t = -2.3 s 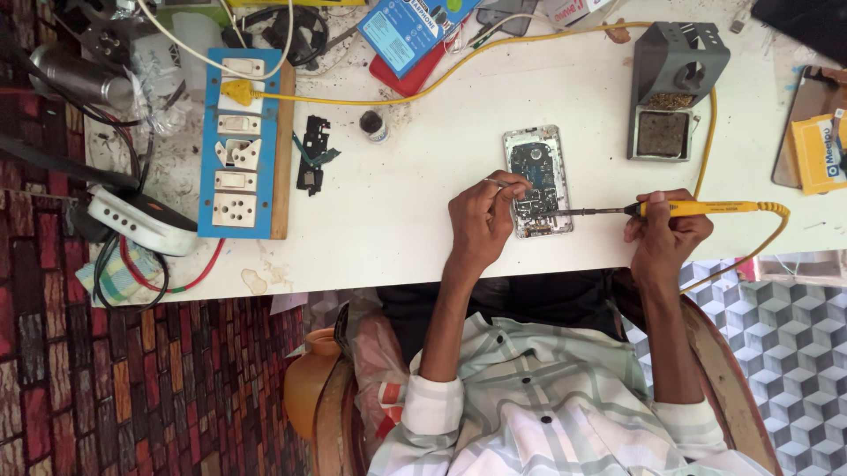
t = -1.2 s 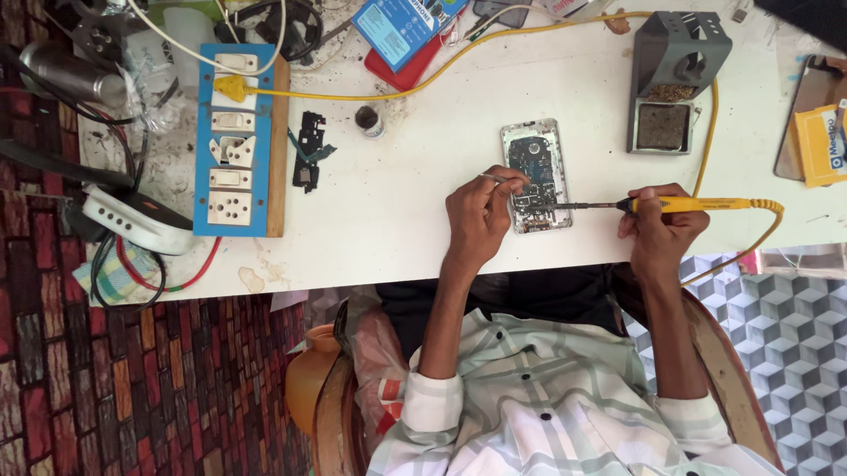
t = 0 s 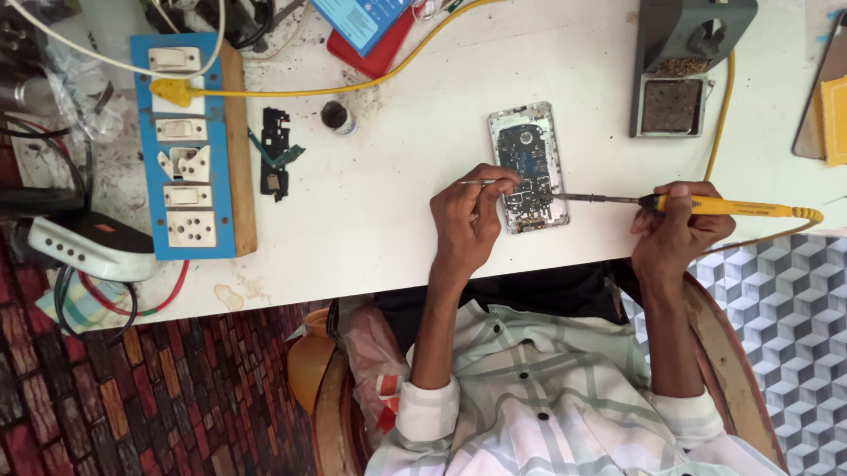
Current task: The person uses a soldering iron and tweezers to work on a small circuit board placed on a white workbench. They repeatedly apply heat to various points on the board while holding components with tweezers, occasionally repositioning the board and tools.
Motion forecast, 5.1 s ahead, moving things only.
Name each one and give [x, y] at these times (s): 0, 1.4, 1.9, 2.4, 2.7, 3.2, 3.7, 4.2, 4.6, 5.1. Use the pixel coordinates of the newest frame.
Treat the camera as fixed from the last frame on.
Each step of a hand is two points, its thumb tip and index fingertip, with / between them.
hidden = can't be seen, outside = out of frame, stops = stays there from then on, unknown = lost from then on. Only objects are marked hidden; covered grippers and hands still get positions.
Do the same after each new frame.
yellow soldering iron: [683, 205] [673, 199] [672, 197] [667, 197] [670, 197] [671, 195] [672, 198] [669, 194] stops
left hand: [495, 177]/[495, 199] [501, 171]/[508, 185] [501, 171]/[497, 196] [500, 169]/[501, 191] [501, 172]/[503, 191] [497, 169]/[495, 193] [495, 172]/[498, 187] [497, 172]/[506, 185] stops
right hand: [681, 183]/[665, 198] [658, 179]/[646, 191] [655, 178]/[642, 193] [659, 177]/[644, 190] [663, 176]/[648, 189] [668, 175]/[651, 189] stops

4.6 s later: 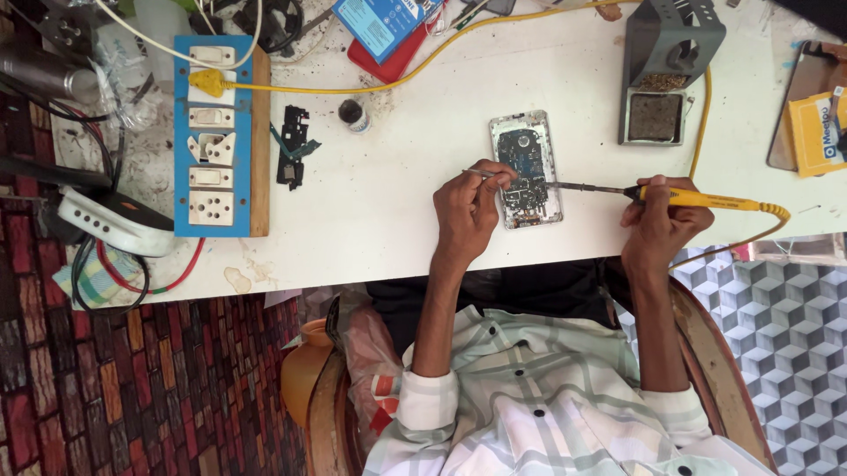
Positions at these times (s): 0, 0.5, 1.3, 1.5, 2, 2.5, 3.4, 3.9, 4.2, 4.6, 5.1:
yellow soldering iron: [659, 196] [659, 192] [661, 195] [675, 189] [686, 182] [679, 174] [661, 183] [673, 191] [677, 197] [674, 206] [676, 212]
metal tweezers: [487, 175] [487, 172] [483, 168] [448, 152] [509, 165] [460, 146] [467, 139] [496, 139] stops
opened phone with exposed circuit board: [525, 169] [525, 169] [525, 169] [525, 169] [529, 168] [527, 174] [554, 173] stops
left hand: [498, 171]/[505, 181] [494, 170]/[503, 180] [495, 166]/[503, 175] [471, 154]/[488, 151] [563, 214]/[492, 187] [488, 190]/[463, 149] [466, 129]/[485, 130] [505, 137]/[519, 143] [508, 143]/[519, 155] stops
right hand: [661, 178]/[645, 193] [659, 174]/[644, 189] [662, 173]/[647, 187] [688, 172]/[670, 181] [718, 176]/[681, 172] [712, 166]/[680, 166] [679, 169]/[653, 175] [684, 176]/[664, 187] [691, 181]/[669, 194] [679, 181]/[672, 202] [689, 188]/[674, 209]

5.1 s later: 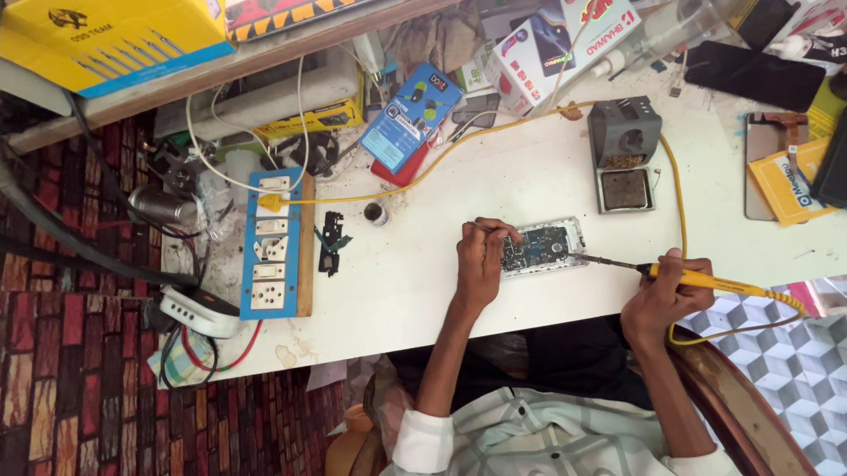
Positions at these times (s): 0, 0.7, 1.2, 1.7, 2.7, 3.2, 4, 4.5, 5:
yellow soldering iron: [668, 274] [640, 280] [632, 277] [632, 277] [627, 277] [628, 279] [629, 280] [630, 281] [626, 275]
left hand: [499, 228]/[506, 238] [503, 225]/[511, 233] [501, 224]/[511, 232] [504, 224]/[514, 230] [502, 225]/[514, 222] stops
right hand: [674, 251]/[666, 271] [627, 263]/[629, 269] [628, 256]/[625, 272] [621, 259]/[620, 273] stops

